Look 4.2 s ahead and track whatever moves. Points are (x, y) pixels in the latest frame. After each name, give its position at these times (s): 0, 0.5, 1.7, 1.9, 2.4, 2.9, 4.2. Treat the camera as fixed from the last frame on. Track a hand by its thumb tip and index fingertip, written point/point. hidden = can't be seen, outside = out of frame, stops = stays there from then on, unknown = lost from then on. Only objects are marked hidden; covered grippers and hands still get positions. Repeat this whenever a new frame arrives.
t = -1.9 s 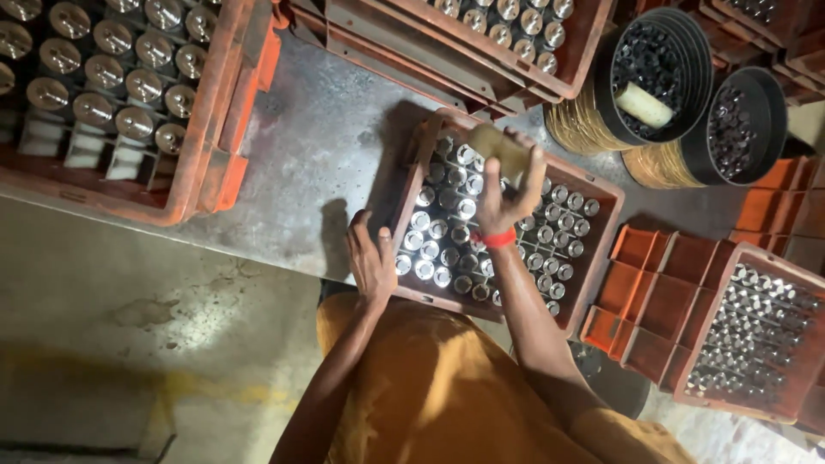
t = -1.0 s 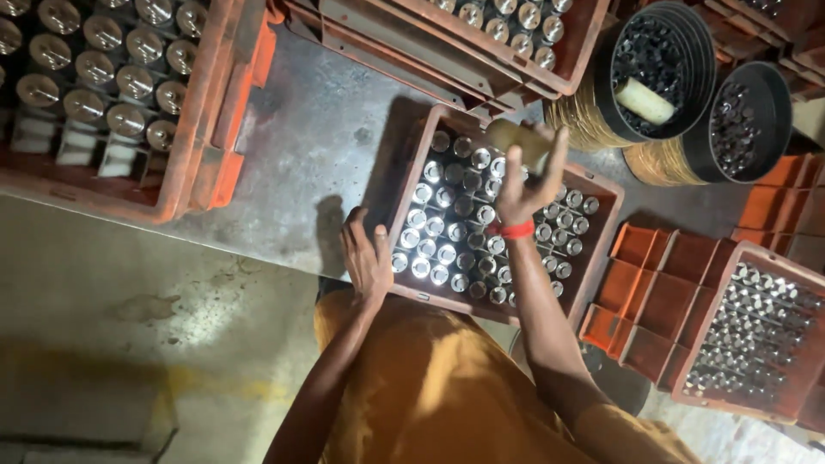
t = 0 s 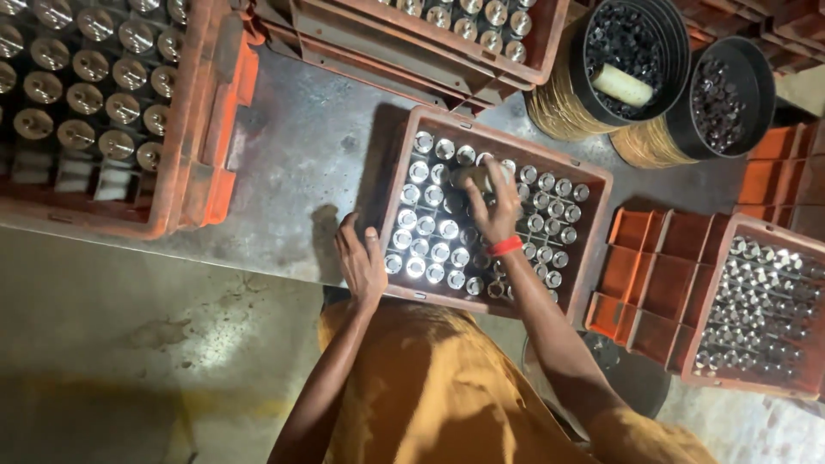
cream plastic tapping cylinder: (474, 178) (450, 190) (505, 301) (559, 286) (494, 197) (533, 204) (519, 185)
red crate full of metal cylinders: (492, 219) (494, 220) (463, 226) (455, 225) (457, 226) stops
left hand: (373, 229)/(355, 214) (369, 226)/(353, 212) (356, 228)/(340, 214) (363, 223)/(343, 211) (380, 182)/(357, 186) (382, 182)/(360, 189) (388, 179)/(363, 186)
right hand: (477, 178)/(495, 154) (447, 198)/(464, 177) (493, 305)/(512, 287) (544, 291)/(579, 286) (479, 209)/(496, 182) (511, 208)/(531, 183) (508, 183)/(545, 160)

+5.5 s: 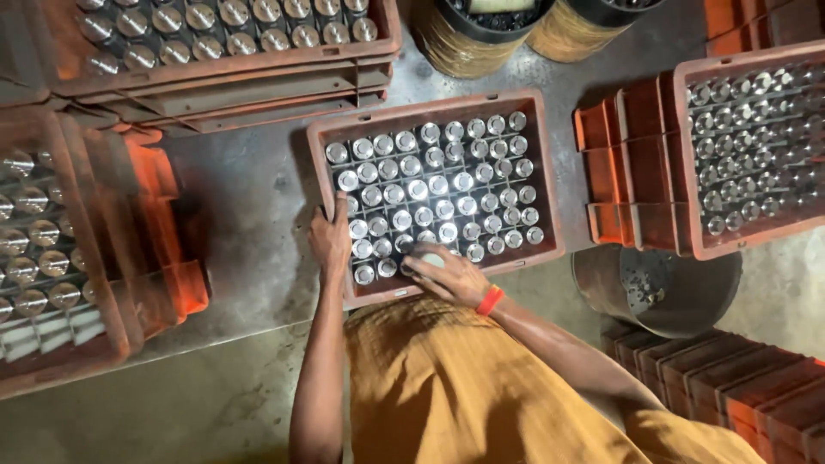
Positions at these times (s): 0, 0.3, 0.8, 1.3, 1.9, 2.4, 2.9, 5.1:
cream plastic tapping cylinder: (427, 259) (445, 230) (428, 238) (398, 257) (543, 211) (511, 162) (542, 95) outside
red crate full of metal cylinders: (434, 196) (437, 198) (437, 198) (433, 197) (432, 193) (435, 194) (432, 205) (478, 260)
left hand: (343, 194)/(332, 205) (350, 188)/(335, 199) (348, 187)/(339, 201) (319, 195)/(327, 204) (310, 213)/(287, 213) (292, 224)/(266, 229) (286, 240)/(273, 243) unknown
right hand: (422, 278)/(412, 256) (433, 245)/(435, 221) (418, 256)/(417, 235) (386, 281)/(377, 251) (535, 224)/(561, 200) (513, 180)/(531, 152) (520, 105)/(565, 65) (486, 256)/(485, 259)

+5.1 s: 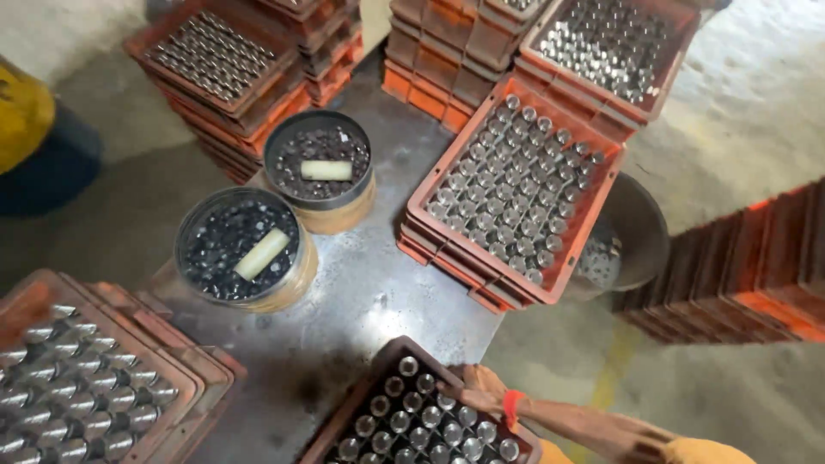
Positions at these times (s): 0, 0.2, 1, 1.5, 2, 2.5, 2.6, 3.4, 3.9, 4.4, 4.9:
red crate full of metal cylinders: (419, 432) (414, 403) (504, 191) (523, 170) (543, 158) stops
right hand: (442, 386)/(447, 382) (452, 351)/(465, 350) (556, 76)/(566, 59) (678, 74)/(670, 50) (646, 222)/(633, 206) (478, 391)/(443, 380) (464, 418)/(426, 405) outside outside outside (331, 428)/(335, 438)

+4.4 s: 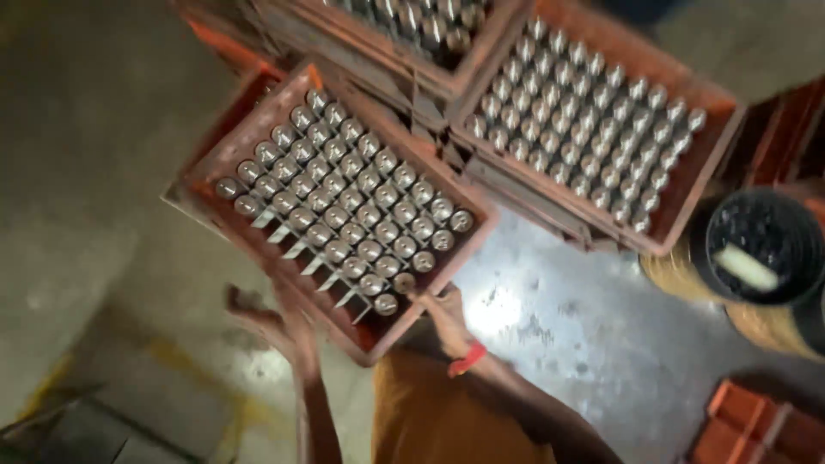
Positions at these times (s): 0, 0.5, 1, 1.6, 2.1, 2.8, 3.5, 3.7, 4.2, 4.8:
red crate partly filled with metal cylinders: (338, 213) (423, 263) (523, 333) (546, 326) stops
cream plastic cylinder: (748, 268) (748, 268) (748, 268) (748, 268) (748, 268) (730, 263) (745, 242) stops
left hand: (286, 276)/(247, 279) (323, 240)/(305, 222) (418, 296)/(415, 290) (424, 262)/(417, 253) (433, 261)/(427, 259) (371, 281)/(363, 276) (382, 294)/(376, 285) (384, 297)/(381, 290) (408, 302)/(404, 296) (424, 305)/(399, 284)
right hand: (415, 293)/(420, 283) (501, 311)/(485, 312) (594, 380)/(585, 395) (588, 348)/(601, 354) (646, 351)/(654, 351) (690, 240)/(693, 253) (705, 232)/(710, 224) (706, 232)/(707, 226) (754, 224)/(742, 223) (738, 229)/(740, 231)

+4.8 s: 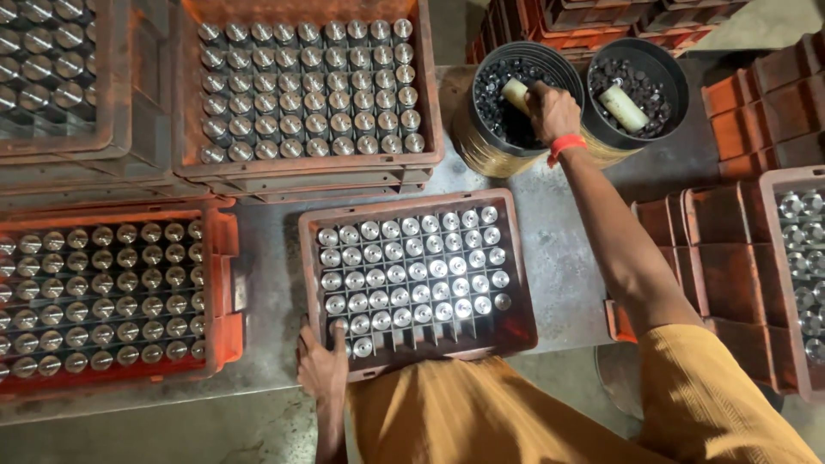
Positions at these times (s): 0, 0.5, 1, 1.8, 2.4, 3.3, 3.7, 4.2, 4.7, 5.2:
handful of small black caps: (538, 119) (524, 151) (405, 312) (358, 352) (338, 362) (332, 355) (359, 341) (334, 346) (332, 340) (344, 336)
left hand: (339, 325)/(306, 322) (338, 326)/(304, 322) (376, 316)/(387, 308) (343, 332)/(355, 328) (314, 347)/(331, 340) (314, 343)/(324, 337) (343, 324)/(350, 322) (320, 332)/(324, 325) (321, 320)/(331, 312) (323, 320)/(334, 315)
right hand: (521, 89)/(526, 89) (525, 118)/(515, 127) (406, 283)/(399, 293) (374, 311)/(367, 302) (374, 337)/(365, 326) (361, 317)/(359, 311) (361, 321)/(357, 311) (373, 285)/(370, 277) (358, 288)/(354, 282) (357, 270)/(358, 259)

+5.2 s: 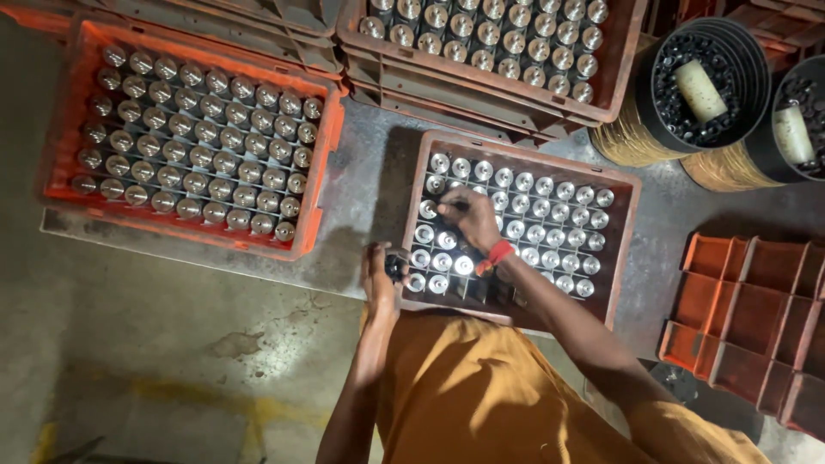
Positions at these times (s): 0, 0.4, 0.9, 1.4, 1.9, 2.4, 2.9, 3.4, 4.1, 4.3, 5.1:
handful of small black caps: (394, 267) (397, 262) (411, 267) (398, 257) (398, 250) (400, 259) (393, 289) (405, 286) (405, 284) (421, 276) (421, 274)
left hand: (379, 245)/(389, 243) (389, 235)/(401, 234) (409, 234)/(418, 231) (390, 233)/(398, 229) (388, 234)/(403, 229) (395, 237)/(407, 231) (382, 268)/(394, 268) (410, 270)/(420, 264) (401, 261)/(414, 255) (429, 266)/(429, 259) (423, 260)/(428, 257)
right hand: (432, 208)/(435, 197) (432, 218)/(425, 205) (434, 227)/(428, 216) (430, 191)/(423, 178) (439, 183)/(436, 168) (436, 187)/(441, 164) (449, 293)/(443, 283) (440, 291)/(434, 269) (441, 272)/(437, 250) stops

